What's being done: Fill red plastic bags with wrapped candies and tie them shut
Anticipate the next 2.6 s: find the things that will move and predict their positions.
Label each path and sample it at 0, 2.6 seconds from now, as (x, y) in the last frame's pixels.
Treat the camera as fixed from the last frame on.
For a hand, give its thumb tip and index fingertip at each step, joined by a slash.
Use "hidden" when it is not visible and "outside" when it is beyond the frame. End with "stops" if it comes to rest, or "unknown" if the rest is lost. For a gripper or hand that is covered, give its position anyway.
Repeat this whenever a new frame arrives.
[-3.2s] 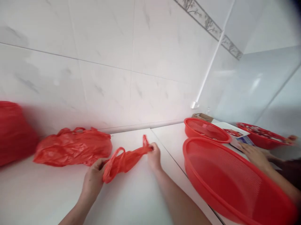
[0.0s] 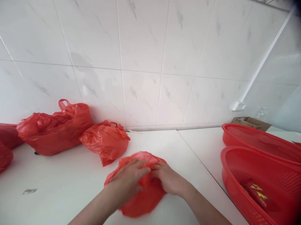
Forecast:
red plastic bag: (139, 184) (150, 185)
handful of red and yellow wrapped candies: (256, 193) (226, 155)
left hand: (134, 187)/(145, 176) (123, 173)/(122, 167)
right hand: (164, 181)/(151, 185) (222, 160)/(217, 155)

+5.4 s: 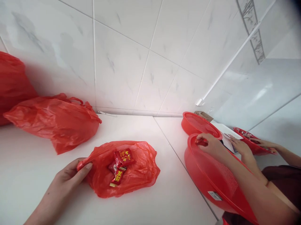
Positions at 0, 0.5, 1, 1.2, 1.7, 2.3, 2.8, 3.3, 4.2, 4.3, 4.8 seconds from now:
red plastic bag: (122, 169) (119, 170) (123, 170) (125, 169) (122, 143) (123, 161) (125, 162) (126, 159) (128, 154) (128, 156) (125, 162)
handful of red and yellow wrapped candies: (120, 166) (120, 166) (120, 166) (120, 167) (122, 140) hidden hidden hidden hidden hidden hidden
handful of red wrapped candies: (202, 142) (133, 165) (133, 176) (134, 177) hidden hidden hidden hidden hidden hidden hidden
left hand: (95, 163)/(96, 164) (93, 164)/(95, 166) (93, 162)/(94, 161) (92, 154)/(92, 153) (61, 92)/(64, 99) (117, 126)/(121, 126) (122, 141)/(128, 144) (115, 135)/(114, 141) (109, 153)/(106, 158) (107, 164)/(104, 167) (118, 185)/(113, 138)
right hand: (199, 140)/(196, 140) (139, 167)/(130, 168) (154, 160)/(158, 157) (154, 157)/(159, 163) (177, 108)/(177, 107) (138, 123)/(132, 116) (129, 125)/(124, 139) (130, 141)/(121, 130) (141, 126)/(136, 125) (140, 127)/(137, 125) (132, 174)/(129, 140)

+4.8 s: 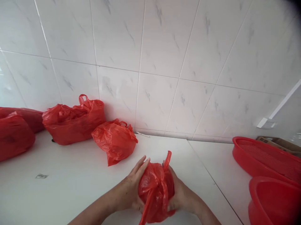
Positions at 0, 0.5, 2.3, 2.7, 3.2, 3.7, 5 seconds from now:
bundle of red plastic bags: (116, 140) (116, 140) (116, 140) (116, 140) (124, 144) (143, 154) (111, 140)
red plastic bag: (156, 191) (152, 190) (23, 194) outside stops
right hand: (164, 211)/(160, 164) (157, 187)/(151, 183) (157, 178)/(156, 179) (156, 181)/(154, 181) (153, 176)/(153, 166) (147, 160)/(152, 150) (140, 181)/(145, 176)

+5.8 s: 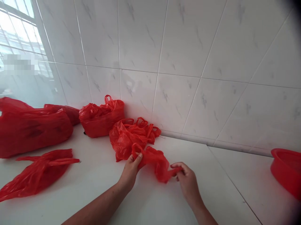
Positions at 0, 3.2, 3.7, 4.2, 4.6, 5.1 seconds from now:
red plastic bag: (155, 162) (171, 180) (166, 190) (166, 194) (173, 191) (167, 187)
left hand: (143, 153)/(145, 156) (141, 167)/(150, 164) (157, 184)/(162, 179) (151, 190)/(166, 181) (159, 180)/(164, 177) (147, 170)/(142, 159)
right hand: (177, 169)/(173, 167) (174, 170)/(173, 180) (180, 198)/(173, 177) (192, 170)/(186, 178) (209, 163)/(202, 159) unknown

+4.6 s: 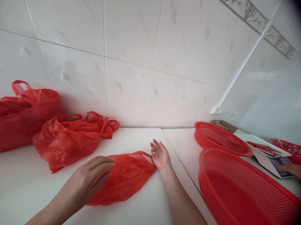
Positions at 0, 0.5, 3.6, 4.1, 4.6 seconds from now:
red plastic bag: (123, 178) (120, 176) (121, 171) (124, 173) (126, 174)
left hand: (109, 173)/(115, 169) (94, 169)/(90, 160) (94, 168)/(96, 168) (93, 169)/(96, 171) (93, 172)/(94, 175)

